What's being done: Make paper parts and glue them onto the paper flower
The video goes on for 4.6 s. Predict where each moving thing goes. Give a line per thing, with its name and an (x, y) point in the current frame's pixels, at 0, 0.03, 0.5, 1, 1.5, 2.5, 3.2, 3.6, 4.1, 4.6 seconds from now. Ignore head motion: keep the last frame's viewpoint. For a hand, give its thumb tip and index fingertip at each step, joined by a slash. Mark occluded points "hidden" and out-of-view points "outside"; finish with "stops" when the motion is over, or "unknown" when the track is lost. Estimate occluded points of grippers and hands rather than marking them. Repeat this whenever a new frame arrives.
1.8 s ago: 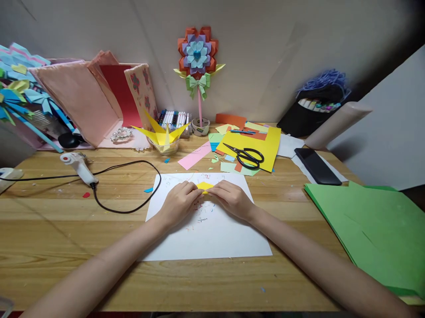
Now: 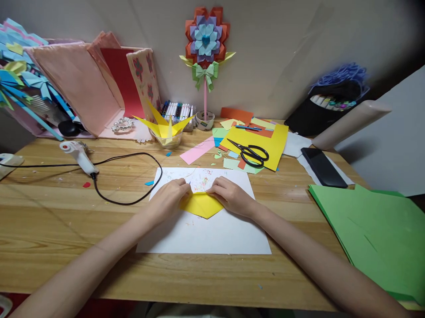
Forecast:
yellow pleated paper triangle: (202, 203) (202, 203) (204, 205) (201, 205) (202, 206) (211, 199) (212, 194) stops
left hand: (182, 194)/(189, 200) (182, 194)/(188, 200) (183, 201)/(188, 207) (191, 197)/(191, 195) (196, 201)/(196, 200) (201, 201)/(205, 199) (196, 199)/(208, 196) (196, 198)/(209, 194) (195, 194)/(203, 192) (198, 197)/(202, 195)
right hand: (213, 193)/(207, 196) (213, 193)/(207, 196) (213, 197)/(209, 199) (215, 205)/(207, 198) (214, 204)/(207, 198) (218, 202)/(221, 199) (221, 196)/(222, 195) (222, 196)/(224, 195) (229, 189)/(226, 191) (221, 200)/(216, 194)

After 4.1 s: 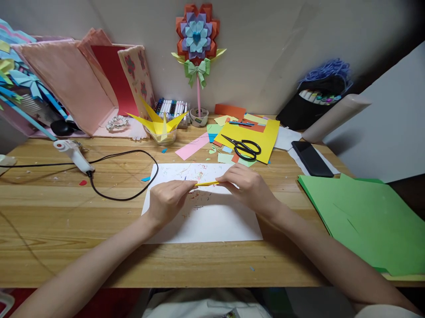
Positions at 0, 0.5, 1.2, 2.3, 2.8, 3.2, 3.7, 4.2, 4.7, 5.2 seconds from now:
left hand: (190, 186)/(197, 185) (193, 189)/(197, 188) (193, 191)/(196, 194) (183, 188)/(185, 192) (179, 186)/(181, 190) (175, 192)/(176, 192) (178, 192)/(179, 192) (180, 196)/(177, 192) (181, 194)/(170, 188) (199, 198)/(206, 183)
right hand: (222, 180)/(219, 183) (214, 191)/(210, 186) (210, 193)/(207, 193) (208, 189)/(209, 189) (209, 189)/(209, 189) (209, 189)/(209, 189) (209, 190)/(210, 189) (209, 191)/(211, 190) (209, 191)/(217, 185) (208, 188)/(220, 184)

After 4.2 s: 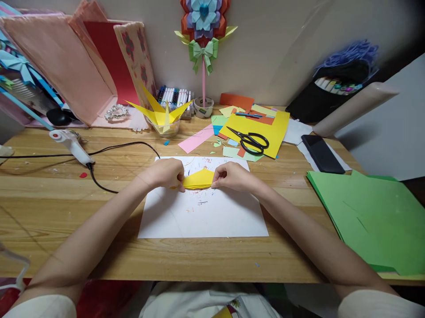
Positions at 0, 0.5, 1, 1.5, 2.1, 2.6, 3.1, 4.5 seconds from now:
yellow pleated paper triangle: (201, 179) (201, 178) (212, 178) (212, 177) (212, 179) stops
left hand: (183, 190)/(179, 186) (184, 189)/(173, 182) (203, 193)/(211, 178) (211, 203)/(213, 177) (206, 199)/(212, 177) (203, 190)/(207, 185) (207, 190)/(206, 192) (206, 188)/(194, 182)
right hand: (213, 186)/(215, 185) (212, 186)/(222, 179) (212, 182)/(224, 179) (234, 187)/(224, 183) (248, 196)/(237, 186) (234, 186)/(228, 185) (233, 186)/(233, 187) (231, 183)/(234, 182)

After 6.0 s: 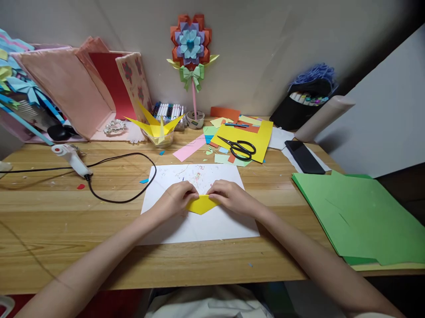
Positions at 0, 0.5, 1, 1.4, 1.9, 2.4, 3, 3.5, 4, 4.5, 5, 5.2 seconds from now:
yellow pleated paper triangle: (203, 203) (202, 203) (200, 205) (198, 204) (201, 189) (200, 189) (202, 189) (201, 187) (202, 185) (200, 182) stops
left hand: (196, 195)/(196, 198) (193, 199)/(193, 200) (186, 198)/(191, 204) (185, 198)/(187, 201) (191, 192)/(192, 189) (190, 189)/(192, 192) (192, 190)/(191, 187) (188, 188)/(189, 190) (188, 185)/(188, 185) (184, 181)/(185, 182) (183, 182)/(185, 183) (180, 181)/(183, 184)
right hand: (210, 196)/(207, 199) (210, 199)/(206, 198) (216, 206)/(206, 198) (211, 201)/(208, 199) (210, 190)/(208, 189) (211, 189)/(208, 189) (213, 185)/(212, 189) (214, 185)/(213, 189) (216, 182)/(215, 186) (220, 180)/(218, 183) stops

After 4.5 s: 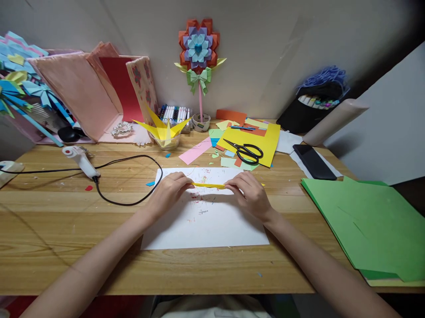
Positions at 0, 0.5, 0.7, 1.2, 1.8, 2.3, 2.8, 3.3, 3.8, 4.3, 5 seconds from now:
yellow pleated paper triangle: (208, 186) (207, 186) (207, 186) (206, 198) (209, 197) (210, 198) (211, 198) (211, 193) (212, 192) (211, 197) (209, 189)
left hand: (192, 185)/(193, 186) (190, 186)/(192, 186) (187, 185)/(190, 187) (205, 201)/(209, 200) (194, 199)/(205, 197) (198, 201)/(204, 204) (202, 201)/(200, 205) (198, 196)/(200, 198) (199, 194)/(201, 195) (205, 200)/(211, 195) (199, 192)/(201, 195)
right hand: (229, 185)/(227, 188) (227, 187)/(226, 188) (227, 188)/(224, 188) (210, 201)/(208, 200) (219, 200)/(218, 199) (219, 201)/(215, 200) (221, 199)/(219, 199) (227, 193)/(225, 193) (229, 192)/(235, 195) (219, 199)/(212, 198) (217, 195)/(216, 197)

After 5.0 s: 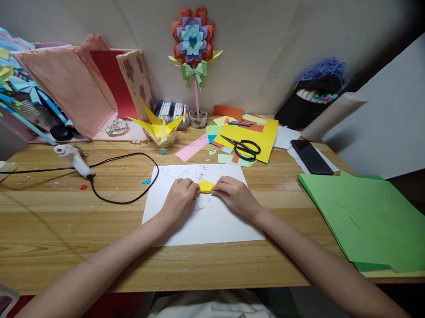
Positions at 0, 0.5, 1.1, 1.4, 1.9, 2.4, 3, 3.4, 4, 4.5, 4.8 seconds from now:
yellow pleated paper triangle: (206, 186) (203, 185) (204, 186) (203, 186) (207, 185) (207, 185) (208, 185) (208, 193) (207, 195) stops
left hand: (195, 190)/(197, 193) (189, 186)/(186, 190) (189, 187)/(180, 189) (186, 190)/(179, 189) (192, 199)/(208, 186) (198, 200)/(205, 184) (202, 191)/(203, 186) (201, 192)/(203, 195) (197, 193)/(198, 201) (198, 200)/(203, 199) (191, 195)/(195, 202)
right hand: (214, 192)/(213, 194) (213, 188)/(214, 189) (215, 189)/(221, 187) (216, 189)/(221, 189) (218, 188)/(221, 190) (232, 191)/(229, 194) (217, 189)/(213, 190) (218, 191)/(214, 191) (217, 192)/(212, 193) (220, 198)/(211, 197) (220, 197)/(212, 197)

